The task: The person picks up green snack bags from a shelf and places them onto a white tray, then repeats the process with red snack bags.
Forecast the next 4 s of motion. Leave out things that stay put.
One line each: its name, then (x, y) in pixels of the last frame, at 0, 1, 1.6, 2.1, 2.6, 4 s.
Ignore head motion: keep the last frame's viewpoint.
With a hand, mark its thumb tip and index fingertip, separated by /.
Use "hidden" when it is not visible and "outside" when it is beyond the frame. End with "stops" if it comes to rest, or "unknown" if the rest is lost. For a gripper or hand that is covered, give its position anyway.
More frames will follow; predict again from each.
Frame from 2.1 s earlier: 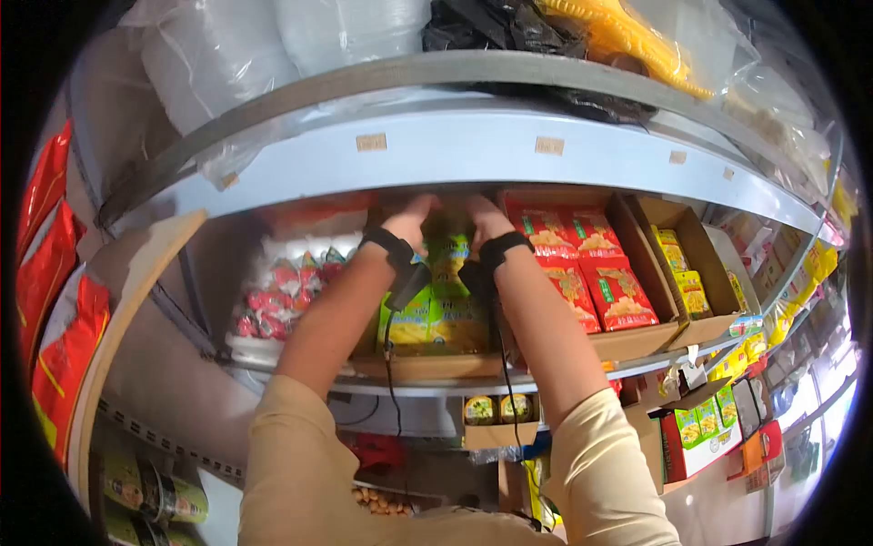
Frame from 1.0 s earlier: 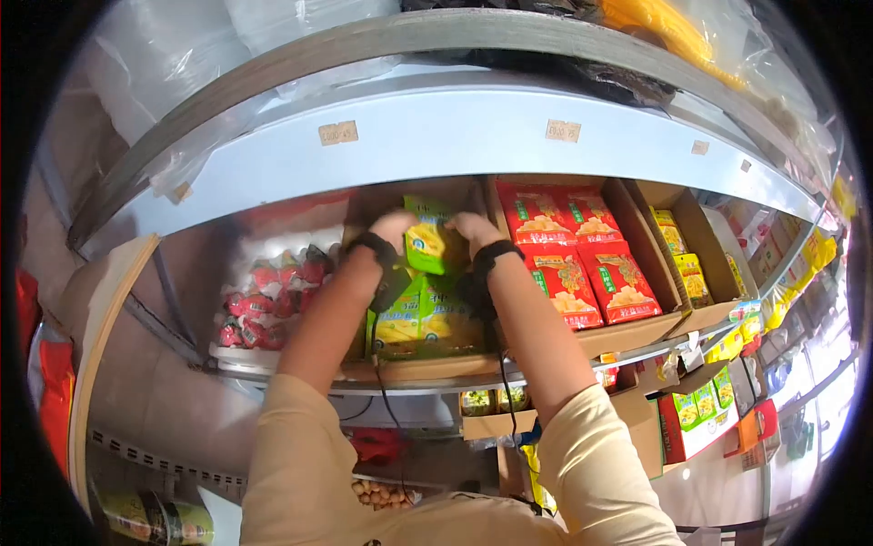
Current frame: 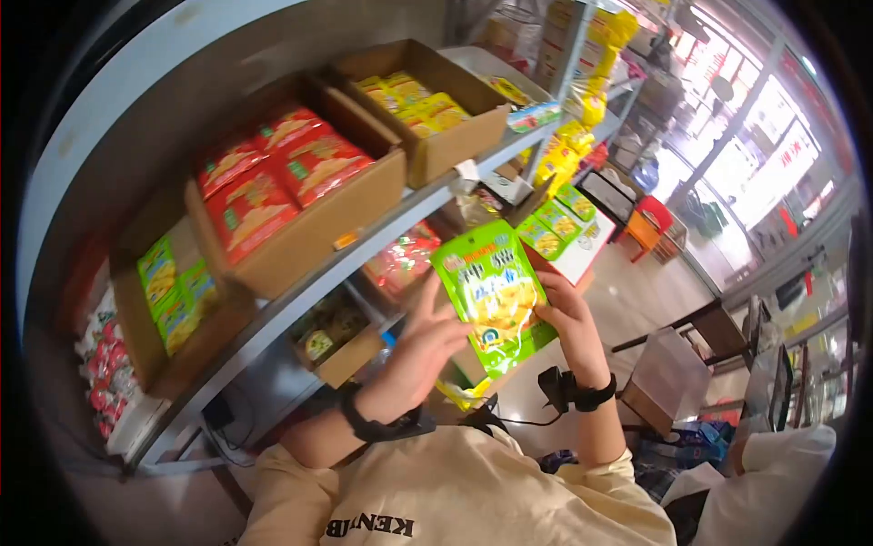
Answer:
green snack bag: (495, 298) (567, 218) (555, 221) (557, 219) stops
left hand: (461, 326)/(450, 272) (571, 209)/(554, 209) (557, 225)/(556, 223) (564, 221)/(564, 220) (565, 217)/(564, 216) (102, 324)/(116, 300)
right hand: (541, 311)/(533, 278) (586, 219)/(586, 208) (570, 224)/(571, 206) (574, 222)/(574, 205) (574, 219)/(573, 204) (253, 325)/(224, 296)

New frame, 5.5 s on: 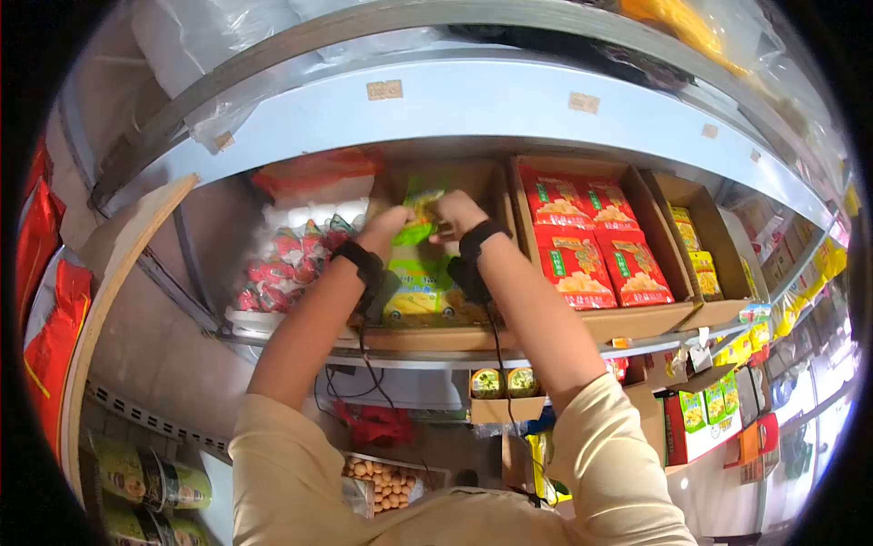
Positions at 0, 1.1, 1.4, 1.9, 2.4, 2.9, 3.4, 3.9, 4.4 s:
green snack bag: (420, 214) (684, 472) (694, 457) (703, 413) (692, 410) stops
left hand: (410, 213)/(417, 221) (675, 437)/(675, 447) (680, 435)/(678, 441) (686, 402)/(684, 404) (679, 396)/(677, 397) (684, 396)/(679, 396) (693, 394)/(682, 392) (693, 426)/(690, 420) (576, 442)/(576, 415)
right hand: (431, 206)/(426, 210) (690, 493)/(684, 489) (704, 477)/(699, 473) (717, 430)/(715, 429) (703, 425)/(701, 429) (700, 426)/(698, 431) (707, 425)/(706, 430) (712, 447)/(709, 450) (663, 453)/(667, 445)

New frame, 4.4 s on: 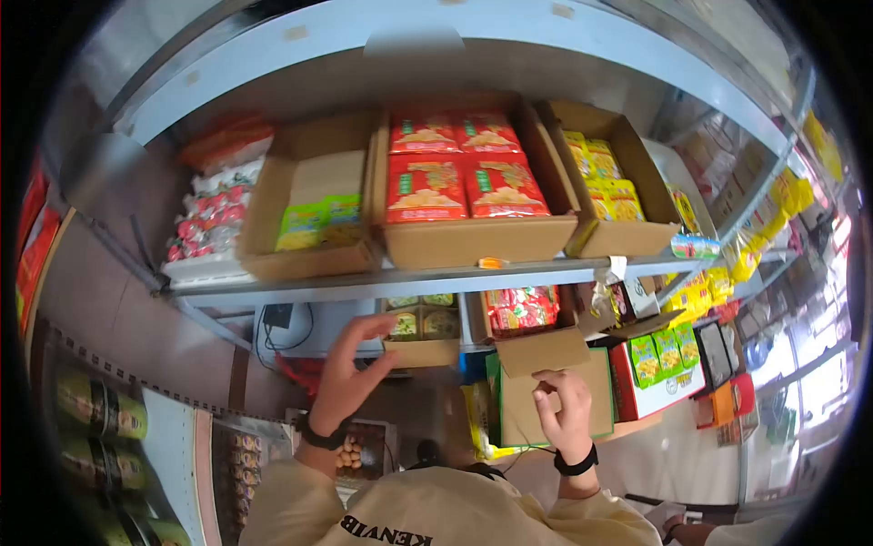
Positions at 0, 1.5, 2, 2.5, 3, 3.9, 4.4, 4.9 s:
green snack bag: (342, 218) (344, 221) (344, 217) (290, 155) (484, 325) (634, 393) (640, 362) (646, 359)
left hand: (396, 354)/(391, 323) (334, 185)/(325, 193) (334, 190)/(336, 192) (267, 126)/(281, 122) (435, 304)/(457, 282) (630, 370)/(626, 370) (631, 348)/(627, 343) (639, 346)/(634, 341)
right hand: (537, 390)/(540, 379) (337, 181)/(340, 188) (329, 177)/(340, 180) (313, 171)/(325, 170) (512, 371)/(515, 349) (661, 406)/(659, 404) (663, 379)/(661, 376) (665, 380)/(665, 379)

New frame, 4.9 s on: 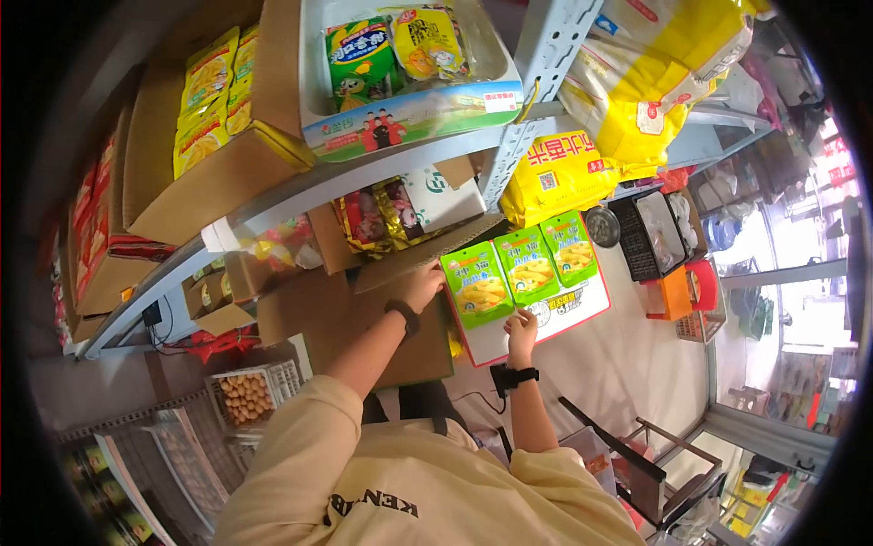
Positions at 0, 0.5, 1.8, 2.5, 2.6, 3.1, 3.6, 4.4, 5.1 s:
green snack bag: (78, 305) (78, 305) (78, 305) (83, 289) (79, 287) hidden (168, 409) (371, 404) (351, 377)
left hand: (446, 272)/(448, 261) (318, 399)/(328, 354) (64, 269)/(73, 266) (74, 269)/(84, 267) (70, 264)/(82, 263) unknown
right hand: (512, 316)/(518, 310) (462, 352)/(459, 353) (51, 281)/(61, 268) (82, 264)/(85, 263) (76, 265)/(78, 262) unknown

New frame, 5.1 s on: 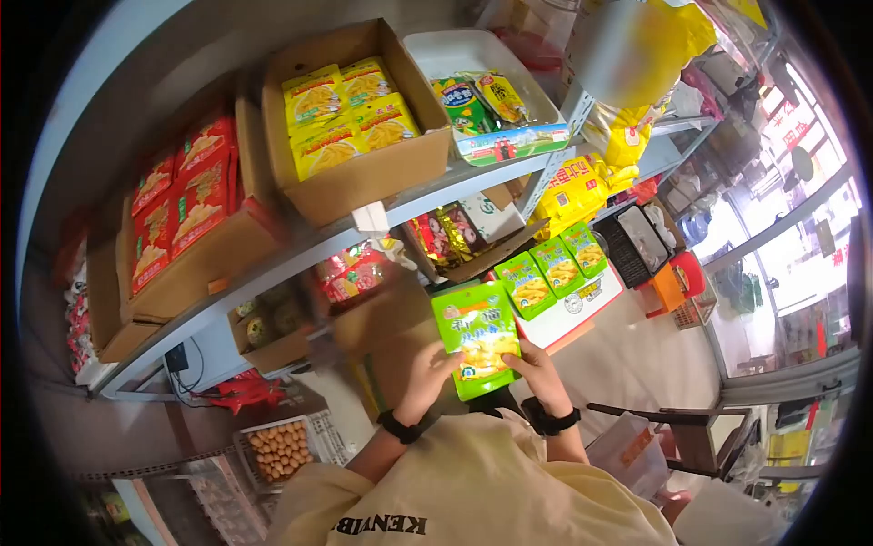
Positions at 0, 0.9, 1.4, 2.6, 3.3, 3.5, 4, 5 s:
green snack bag: (477, 339) (568, 265) (558, 264) stops
left hand: (463, 356)/(462, 342) (567, 276)/(562, 274) (575, 278)/(558, 272) (401, 364)/(387, 350) (254, 462)/(263, 447) (249, 465)/(211, 443) (162, 382)/(145, 359) (114, 325)/(102, 306)
right hand: (504, 357)/(500, 350) (591, 272)/(588, 262) (576, 283)/(576, 266) (564, 284)/(559, 278) (437, 397)/(439, 413) (416, 391)/(410, 384) (292, 401)/(284, 393) (145, 249)/(160, 228)

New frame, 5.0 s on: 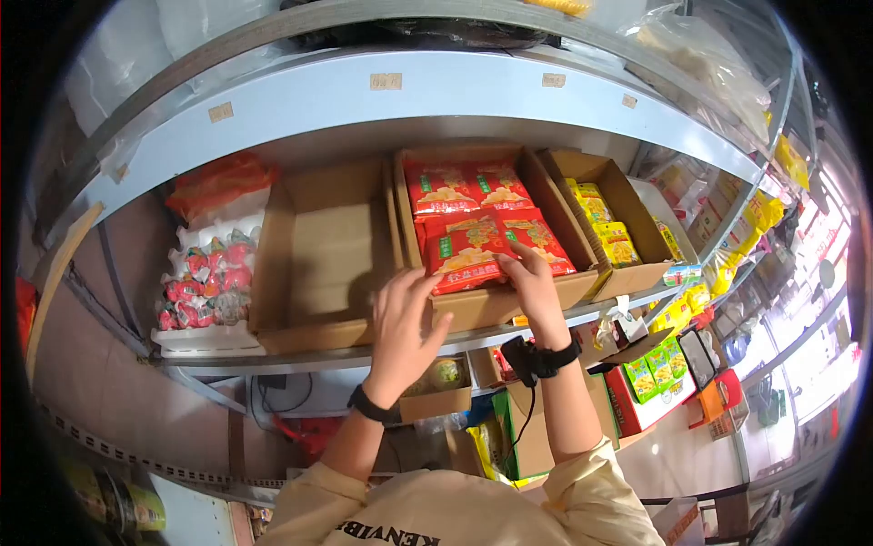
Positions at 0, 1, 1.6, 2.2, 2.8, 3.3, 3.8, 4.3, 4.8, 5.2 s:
red snack bag: (467, 250) (543, 420) (580, 441) (602, 394) stops
flat green-edged cardboard box: (552, 420) (552, 420) (552, 420) (552, 420) (567, 432) (565, 432) (579, 418) stops
white and red carton with flap: (502, 363) (502, 363) (502, 363) (502, 363) (502, 363) (502, 363) (543, 358) (532, 357) (531, 363) (524, 365)
left hand: (445, 311)/(437, 282) (526, 425)/(529, 415) (575, 437)/(570, 439) (598, 393)/(592, 392) (530, 431)/(506, 429) (535, 441)/(509, 439) (560, 386)/(561, 362) (541, 371)/(548, 339) (534, 374)/(540, 344) (525, 372)/(532, 349)
right hand: (505, 256)/(505, 246) (566, 447)/(560, 443) (596, 457)/(591, 455) (614, 404)/(615, 398) (606, 447)/(623, 444) (609, 450)/(626, 440) (591, 424)/(605, 410) (606, 443)/(611, 438) (600, 454)/(603, 449) (604, 444)/(606, 438)

